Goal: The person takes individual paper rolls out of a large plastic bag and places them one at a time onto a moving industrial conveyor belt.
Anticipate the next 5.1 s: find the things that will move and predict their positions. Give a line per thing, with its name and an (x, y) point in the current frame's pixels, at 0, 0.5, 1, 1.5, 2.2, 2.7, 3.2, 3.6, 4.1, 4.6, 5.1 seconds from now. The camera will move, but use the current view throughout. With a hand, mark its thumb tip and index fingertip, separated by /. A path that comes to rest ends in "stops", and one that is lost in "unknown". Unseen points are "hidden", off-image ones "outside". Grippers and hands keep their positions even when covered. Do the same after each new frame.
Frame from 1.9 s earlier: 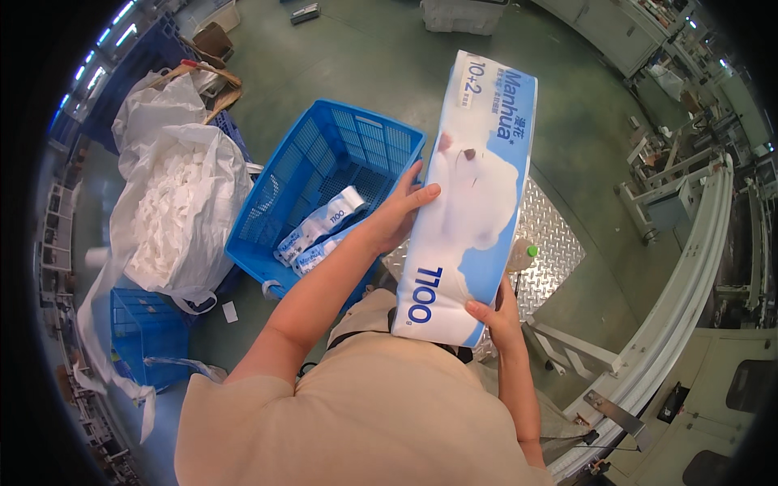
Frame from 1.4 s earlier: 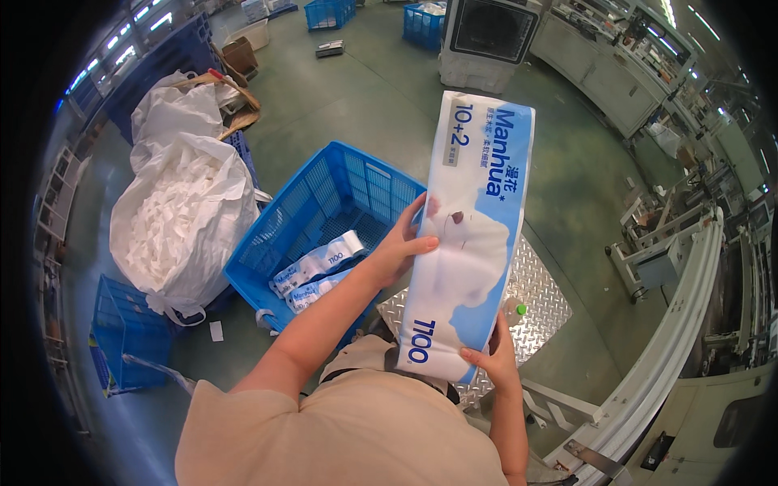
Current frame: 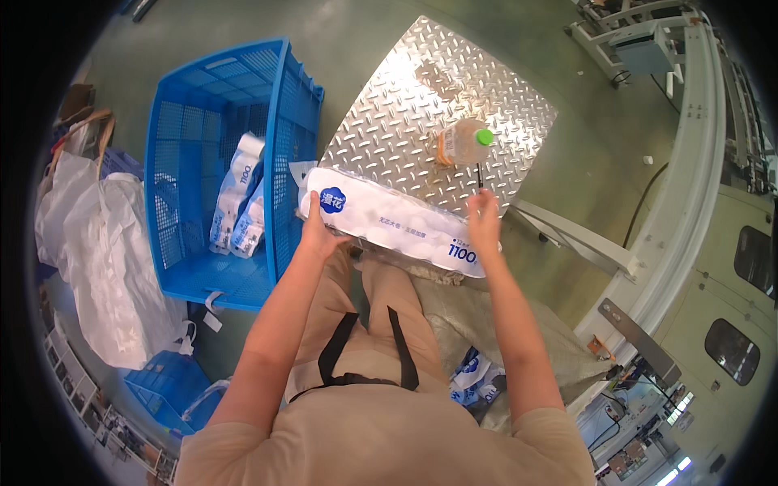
thin dark knife: (479, 177) (512, 206) (454, 249) (492, 168) (478, 177) stops
white paper roll: hidden hidden hidden hidden (416, 235) (419, 230) (411, 237) (471, 275) (602, 376) hidden hidden
white paper roll: hidden hidden hidden hidden (433, 212) (426, 212) (420, 212) (485, 241) (586, 368) hidden hidden
white paper roll: hidden hidden hidden hidden (381, 224) (387, 213) (394, 201) (400, 190) (476, 256) (519, 312) (598, 445)
white paper roll: hidden hidden hidden hidden (399, 201) hidden hidden hidden hidden (537, 320) (555, 470)
left hand: (314, 192)/(329, 199) (311, 190)/(314, 186) (315, 181)/(317, 179) (392, 243)/(404, 230) (371, 268)/(373, 264) (395, 228)/(421, 193) (393, 228)/(418, 197) (405, 217)/(404, 165) (489, 264)/(483, 232) (539, 335)/(541, 281) (616, 451)/(619, 420)
right hand: (466, 204)/(481, 192) (515, 206)/(518, 197) (475, 266)/(455, 245) (489, 180)/(497, 163) (482, 196)/(480, 181) (411, 241)/(424, 192) (420, 252)/(406, 214) (515, 321)/(535, 289) (606, 411)/(600, 395) (586, 410)/(585, 406) outside

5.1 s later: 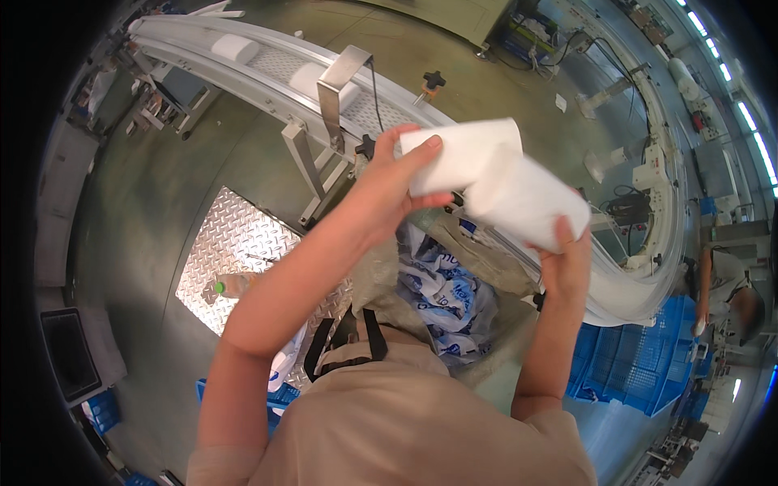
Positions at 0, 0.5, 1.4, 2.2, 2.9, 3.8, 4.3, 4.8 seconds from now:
blue and white Manhua paper roll bag: (287, 352) (287, 352) (287, 352) (287, 352) (287, 352) (287, 352) (287, 352) (279, 333)
white paper roll: (459, 154) (432, 141) hidden hidden hidden hidden hidden hidden
white paper roll: hidden hidden (308, 301) (587, 221) (578, 260) hidden hidden hidden
white paper roll: hidden hidden (303, 290) (556, 214) (531, 230) hidden hidden hidden
white paper roll: hidden hidden (291, 354) (364, 199) (431, 140) (524, 207) (531, 222) hidden
left hand: (436, 142)/(417, 130) (427, 135)/(414, 99) (296, 361)/(277, 339) (326, 200)/(340, 177) (427, 125)/(408, 118) (502, 207)/(485, 163) (320, 251)/(317, 241) (282, 385)/(269, 387)
right hand: (552, 222)/(564, 196) (550, 225)/(555, 226) (315, 293)/(296, 300) (604, 239)/(589, 222) (597, 263)/(589, 260) (562, 215)/(561, 186) (559, 214)/(566, 210) (282, 298)/(275, 295)

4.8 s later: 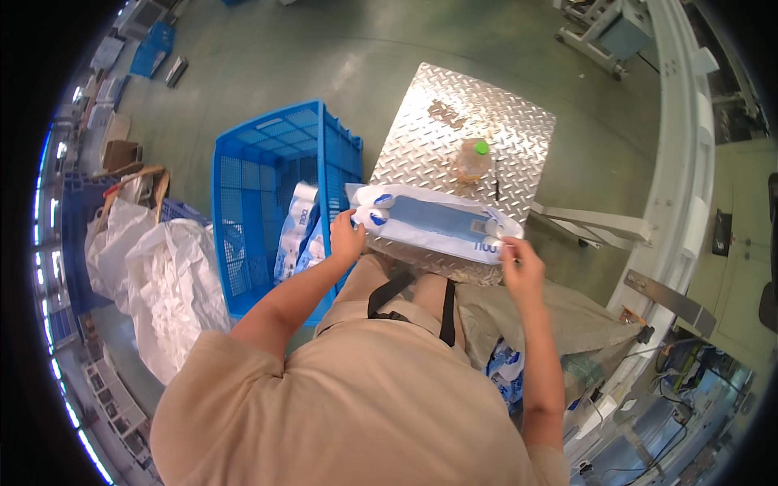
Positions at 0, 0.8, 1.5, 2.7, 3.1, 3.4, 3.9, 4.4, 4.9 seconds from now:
blue and white Manhua paper roll bag: (434, 222) (458, 232) (454, 233) (459, 242) (455, 229) (445, 225) (436, 214) stops
white paper roll: hidden (399, 212) (400, 216) (426, 223) (447, 206) (499, 304) outside (555, 456) hidden
white paper roll: hidden hidden hidden (411, 238) (421, 224) (463, 315) (586, 477) (573, 469) outside
white paper roll: hidden hidden hidden hidden hidden (489, 238) (497, 246) (504, 254) (510, 262)
left hand: (363, 225)/(355, 209) (383, 201)/(386, 204) (383, 211)/(384, 209) (390, 215)/(391, 214) (382, 192)/(379, 194) (407, 198)/(407, 187) (474, 235)/(506, 229) (478, 248)/(512, 230) (480, 250)/(505, 233)
right hand: (508, 253)/(508, 242) (393, 230)/(399, 194) (383, 224)/(409, 199) (413, 229)/(439, 225) (436, 226)/(453, 218) (482, 329)/(483, 318) outside (556, 480)/(573, 480) outside

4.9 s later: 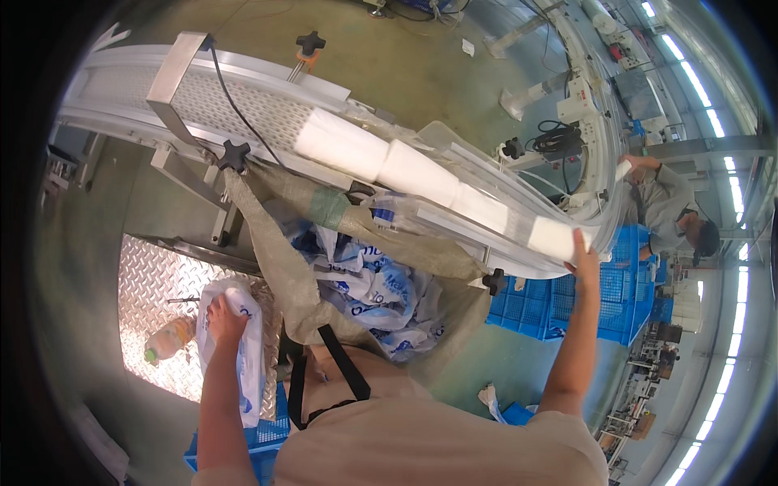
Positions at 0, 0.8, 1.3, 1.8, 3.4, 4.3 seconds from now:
blue and white Manhua paper roll bag: (277, 474) (277, 474) (277, 474) (277, 474) (277, 474) (300, 439)
white paper roll: (239, 301) (210, 426) (369, 177) (341, 148) hidden hidden
left hand: (244, 320)/(223, 296) (219, 417)/(197, 378) (336, 177)/(323, 123) (316, 138)/(312, 95) (349, 458)/(351, 465) (343, 422)/(354, 428)
right hand: (577, 229)/(574, 235) (266, 418)/(228, 339) (560, 216)/(550, 206) (556, 226)/(549, 218) (354, 234)/(348, 222) (282, 448)/(267, 451)

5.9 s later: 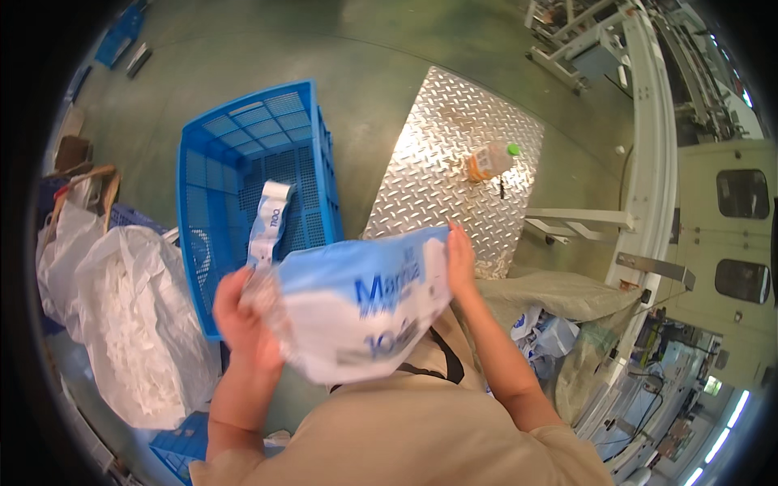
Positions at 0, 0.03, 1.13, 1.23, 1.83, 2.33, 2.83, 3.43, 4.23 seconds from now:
blue and white Manhua paper roll bag: (359, 298) (374, 287) (443, 239) (443, 238) (455, 227) (460, 227) (453, 225) (466, 213) (466, 213)
thin dark knife: (501, 188) (501, 188) (500, 188) (514, 183) (454, 217) (516, 214) (513, 209) stops
white paper roll: hidden hidden hidden hidden hidden hidden hidden (472, 233) (539, 258)
white paper roll: hidden hidden hidden hidden hidden hidden hidden (480, 216) (552, 245)
white paper roll: hidden hidden hidden hidden hidden hidden hidden (446, 231) (465, 210)
left hand: (240, 270)/(244, 289) (268, 252)/(274, 266) (367, 189)/(367, 197) (364, 188)/(368, 196) (401, 174)/(398, 178) (455, 254)/(473, 241) (453, 249)/(458, 247) (446, 237)/(473, 213) (450, 221)/(470, 197)
right hand: (451, 237)/(453, 226) (467, 238)/(464, 234) (495, 192)/(500, 193) (510, 197)/(514, 197) (471, 244)/(460, 221) (520, 236)/(520, 219) (489, 245)/(491, 226) (464, 243)/(481, 211) (528, 283)/(550, 260)

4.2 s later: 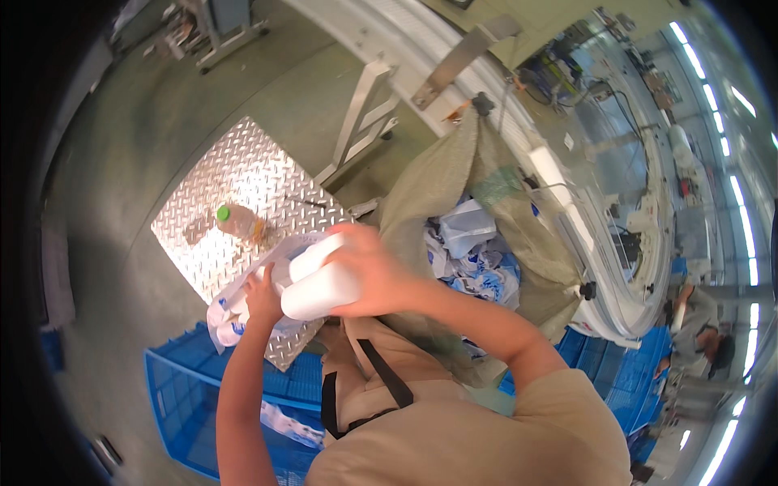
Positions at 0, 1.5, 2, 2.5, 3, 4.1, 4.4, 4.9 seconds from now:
white paper roll: (320, 292) (643, 241) hidden hidden hidden hidden hidden hidden
white paper roll: (316, 256) (630, 208) hidden hidden hidden hidden hidden hidden
white paper roll: (280, 275) (598, 247) (624, 245) hidden hidden hidden hidden hidden
white paper roll: hidden (604, 207) (637, 291) hidden hidden hidden hidden hidden
white paper roll: hidden hidden hidden hidden (322, 282) (633, 255) (591, 241) (623, 254)
white paper roll: hidden hidden hidden hidden (315, 256) (627, 238) (587, 221) (618, 208)
white paper roll: hidden hidden hidden hidden (248, 311) (356, 240) (469, 222) (589, 237)
white paper roll: hidden hidden hidden hidden (255, 293) (395, 236) (501, 231) hidden
left hand: (285, 296)/(269, 264) (587, 261)/(568, 214) (622, 235)/(615, 226) (597, 237)/(600, 226) (276, 325)/(265, 292) (332, 255)/(343, 238) (456, 227)/(455, 212) (592, 244)/(568, 217)
right hand: (352, 304)/(338, 259) (606, 277)/(621, 232) (649, 304)/(643, 303) (632, 274)/(638, 274) (329, 297)/(306, 275) (642, 273)/(631, 261) (607, 255)/(599, 244) (619, 262)/(621, 240)

